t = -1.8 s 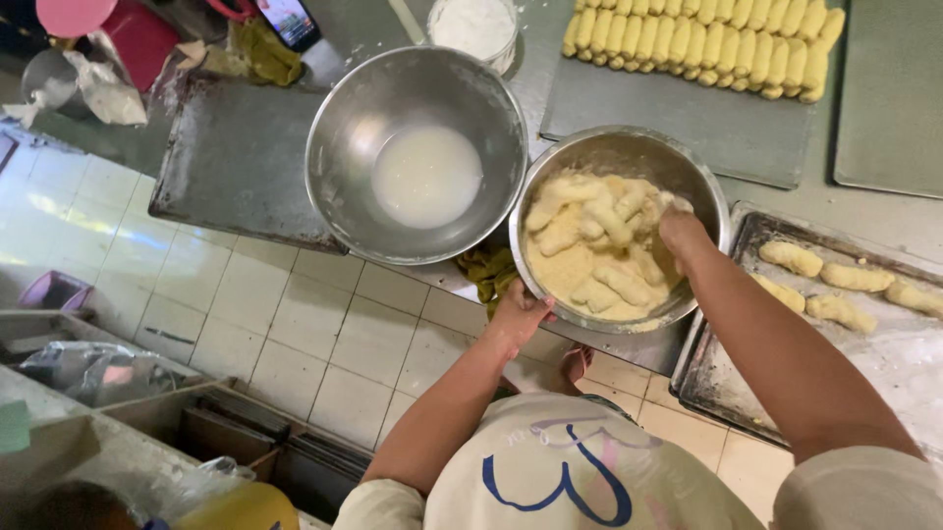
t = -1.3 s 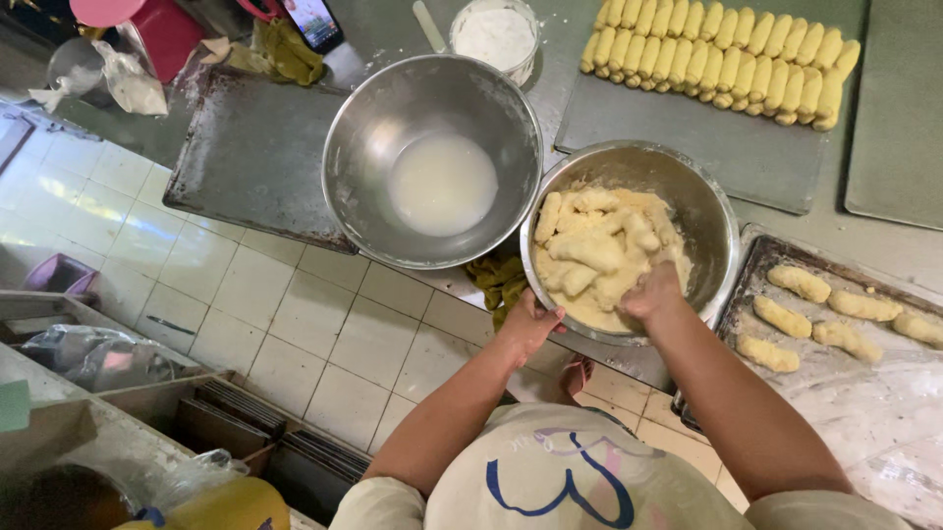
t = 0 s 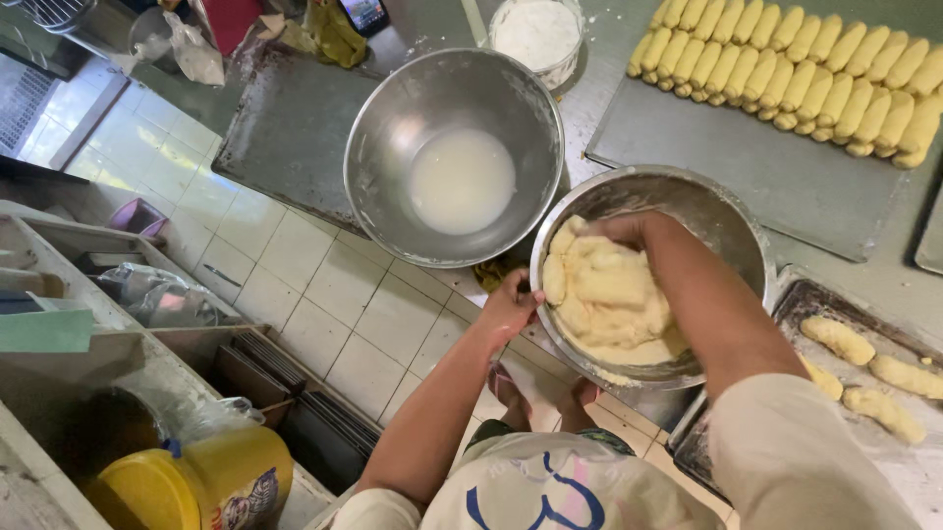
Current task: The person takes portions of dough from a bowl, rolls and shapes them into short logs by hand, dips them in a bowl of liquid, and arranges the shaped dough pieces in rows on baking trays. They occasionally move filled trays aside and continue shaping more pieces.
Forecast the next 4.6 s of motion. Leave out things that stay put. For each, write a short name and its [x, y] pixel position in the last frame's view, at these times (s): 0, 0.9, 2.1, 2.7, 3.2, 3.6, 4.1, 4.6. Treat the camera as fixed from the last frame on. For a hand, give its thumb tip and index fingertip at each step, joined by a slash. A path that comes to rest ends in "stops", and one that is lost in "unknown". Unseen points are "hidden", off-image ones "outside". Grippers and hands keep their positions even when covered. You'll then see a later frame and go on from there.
crumb-coated dough log: hidden hidden [777, 422] [732, 422] [756, 442] stops
crumb-coated dough log: hidden hidden hidden hidden [632, 352] [610, 336] [752, 414] [721, 453]
left hand: [543, 292]/[537, 277] [537, 285]/[533, 271] [635, 357]/[638, 339] [688, 413]/[702, 404] [620, 350]/[629, 339] [584, 324]/[589, 315] [692, 421]/[711, 392] [682, 439]/[691, 430]
right hand: [575, 251]/[587, 253] [650, 323]/[637, 313] [795, 425]/[781, 407] [727, 436]/[728, 418] [646, 330]/[636, 325] [661, 353]/[637, 333] [765, 418]/[767, 390] [726, 468]/[731, 450]

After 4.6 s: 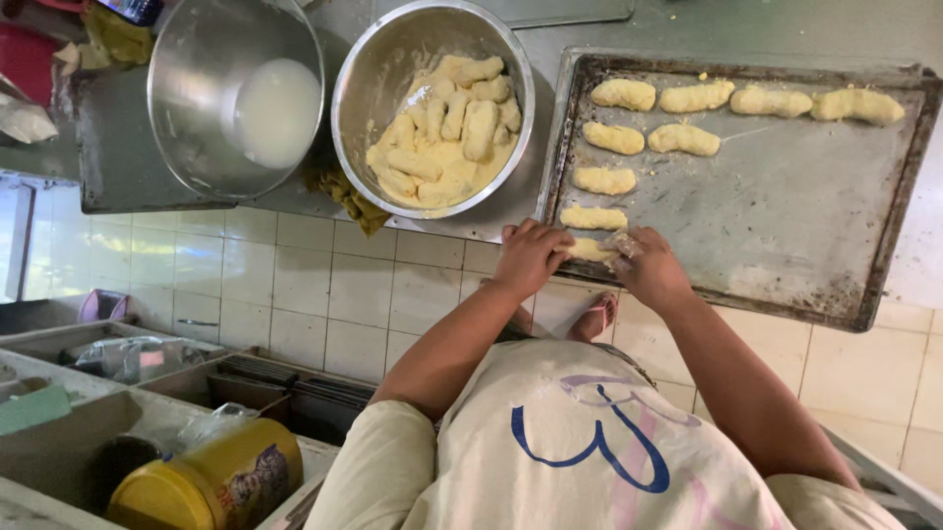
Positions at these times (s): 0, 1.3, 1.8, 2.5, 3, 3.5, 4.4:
crumb-coated dough log: hidden [629, 129] [670, 180] [660, 182] [658, 193] [671, 188] [673, 187]
crumb-coated dough log: hidden hidden [451, 104] [661, 213] stops
left hand: [567, 257]/[570, 245] [481, 146]/[484, 118] [452, 123]/[451, 99] [620, 225]/[634, 208] [622, 205]/[637, 202] [559, 208]/[583, 191] [429, 169]/[434, 152]
right hand: [613, 264]/[610, 246] [628, 129]/[625, 125] [694, 179]/[705, 167] [661, 232]/[664, 221] [677, 212]/[678, 198] [691, 198]/[701, 175] [496, 177]/[485, 161]

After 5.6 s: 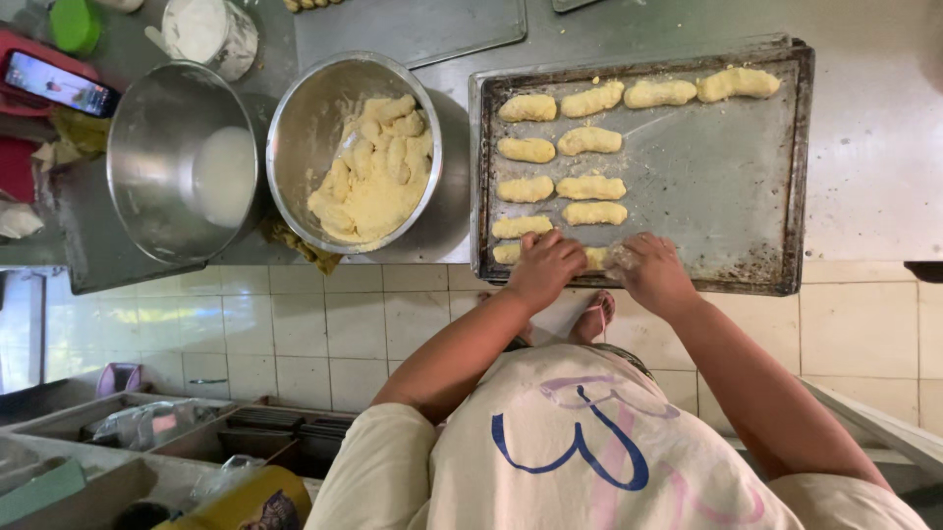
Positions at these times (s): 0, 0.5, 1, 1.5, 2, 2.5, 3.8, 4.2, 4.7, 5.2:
crumb-coated dough log: hidden hidden hidden hidden hidden [397, 158] [657, 134] stops
crumb-coated dough log: hidden hidden hidden hidden hidden hidden hidden [410, 175] [664, 175] [663, 173]
crumb-coated dough log: hidden hidden hidden hidden hidden hidden hidden hidden [356, 143] [717, 130]
left hand: [575, 269]/[581, 266] [575, 222]/[580, 207] [524, 231]/[527, 216] [376, 202]/[380, 198] [379, 218]/[383, 208] [396, 185]/[388, 145] [402, 166]/[394, 149] [400, 173]/[391, 148] [365, 159]/[357, 137] [711, 140]/[712, 113]
right hand: [621, 271]/[615, 259] [606, 189]/[603, 174] [589, 233]/[591, 183] [443, 193]/[458, 183] [434, 193]/[439, 179] [435, 176]/[429, 157] [453, 151]/[417, 148] [436, 188]/[430, 166] [674, 187]/[674, 167] [733, 148]/[728, 120]

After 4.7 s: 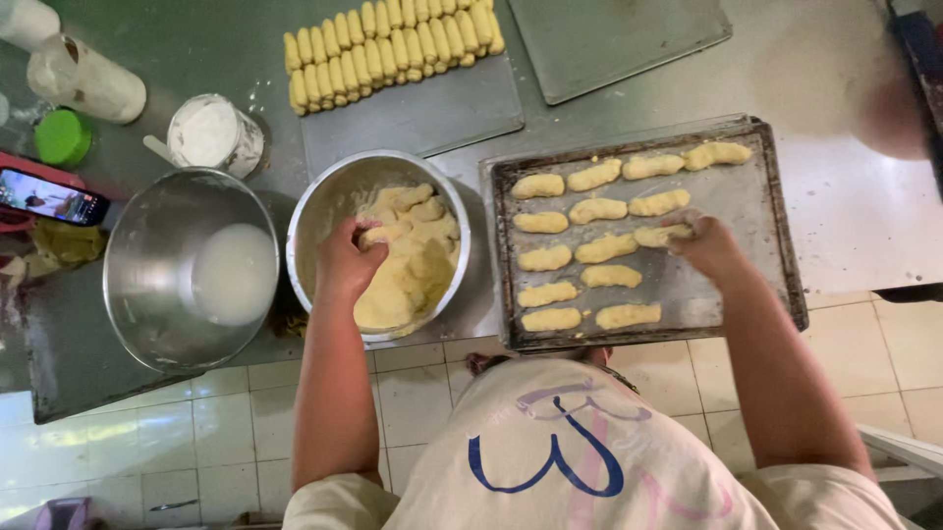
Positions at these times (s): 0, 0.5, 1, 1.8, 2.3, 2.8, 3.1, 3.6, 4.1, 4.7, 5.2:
crumb-coated dough log: [383, 233] [704, 194] [693, 203] [725, 191] stops
crumb-coated dough log: hidden hidden hidden hidden hidden [463, 224] [632, 221] [727, 223] [744, 222] stops
crumb-coated dough log: hidden hidden hidden hidden hidden [466, 253] [619, 258] [661, 279] [666, 268] [663, 267] [676, 268]
left hand: [383, 245]/[373, 226] [699, 202]/[694, 179] [632, 247]/[640, 232] [357, 286]/[348, 271] [343, 299]/[335, 282] [448, 267]/[447, 237] [602, 271]/[595, 242] [628, 287]/[632, 266] [629, 287]/[639, 267] [619, 282]/[624, 263] [378, 273]/[372, 258]
right hand: [667, 243]/[663, 226] [717, 207]/[708, 184] [705, 223]/[706, 206] [448, 194]/[453, 185] [461, 228]/[473, 210] [480, 241]/[470, 223] [638, 247]/[631, 235] [706, 256]/[716, 225] [675, 280]/[677, 269] [676, 310]/[667, 280] [462, 236]/[460, 231]

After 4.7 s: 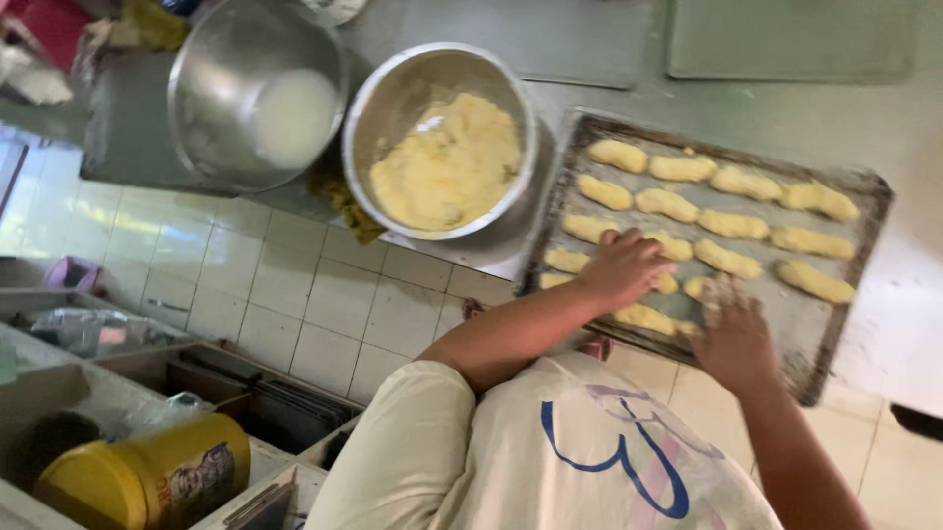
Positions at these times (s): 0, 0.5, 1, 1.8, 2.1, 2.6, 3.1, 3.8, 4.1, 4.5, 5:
crumb-coated dough log: hidden hidden [467, 163] [782, 314] [791, 322] stops
crumb-coated dough log: hidden hidden [424, 154] [460, 124] [602, 233] [690, 332] [694, 326] [698, 334] stops
crumb-coated dough log: hidden hidden hidden hidden hidden hidden hidden [478, 154] [458, 190] [547, 211] [739, 351]
left hand: [651, 284]/[665, 268] [426, 173]/[427, 155] [439, 174]/[443, 155] [451, 140]/[444, 108] [565, 250]/[571, 214] [645, 339]/[662, 312] [616, 305]/[631, 275] [383, 219]/[381, 197] [418, 201]/[420, 173] [522, 221]/[535, 192] [624, 282]/[635, 258]
right hand: [691, 335]/[698, 303] [520, 175]/[520, 169] [500, 188]/[493, 159] [783, 325]/[791, 307] [705, 325]/[703, 304] [692, 342]/[700, 338] [683, 347]/[685, 329] [481, 181]/[489, 162] [493, 204]/[488, 192] [568, 221]/[561, 210] [748, 357]/[757, 342]

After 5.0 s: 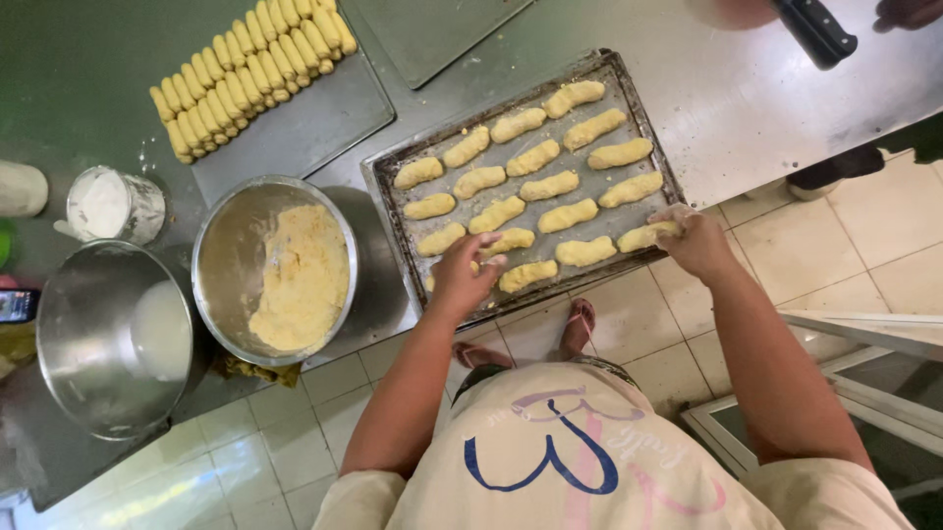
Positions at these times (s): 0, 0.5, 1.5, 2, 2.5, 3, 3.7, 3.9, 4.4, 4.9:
steel bowl of yellow crumbs: [274, 269] [274, 269] [274, 269] [274, 269] [274, 269] [274, 269] [273, 273] [271, 284] [275, 280] [296, 267]
dark-rimmed baking tray: [528, 191] [528, 191] [536, 221] [639, 227] [860, 157] hidden hidden hidden hidden hidden
crumb-coated dough log: [647, 236] [636, 235] [662, 273] [662, 273] [662, 273] hidden hidden hidden hidden hidden
left hand: [505, 259]/[498, 235] [428, 293]/[420, 273] [410, 278]/[406, 269] [463, 231]/[466, 221] [646, 119]/[645, 112] [805, 67]/[827, 28] [290, 305]/[274, 286] [277, 321]/[245, 308] [281, 323]/[252, 305] [306, 319]/[273, 311]
right hand: [655, 235]/[652, 219] [626, 276]/[635, 226] [692, 268]/[685, 252] [793, 368]/[790, 329] outside [810, 158]/[791, 146] [363, 212]/[377, 193] [347, 233]/[363, 230] [340, 296]/[331, 265] [408, 257]/[416, 242]

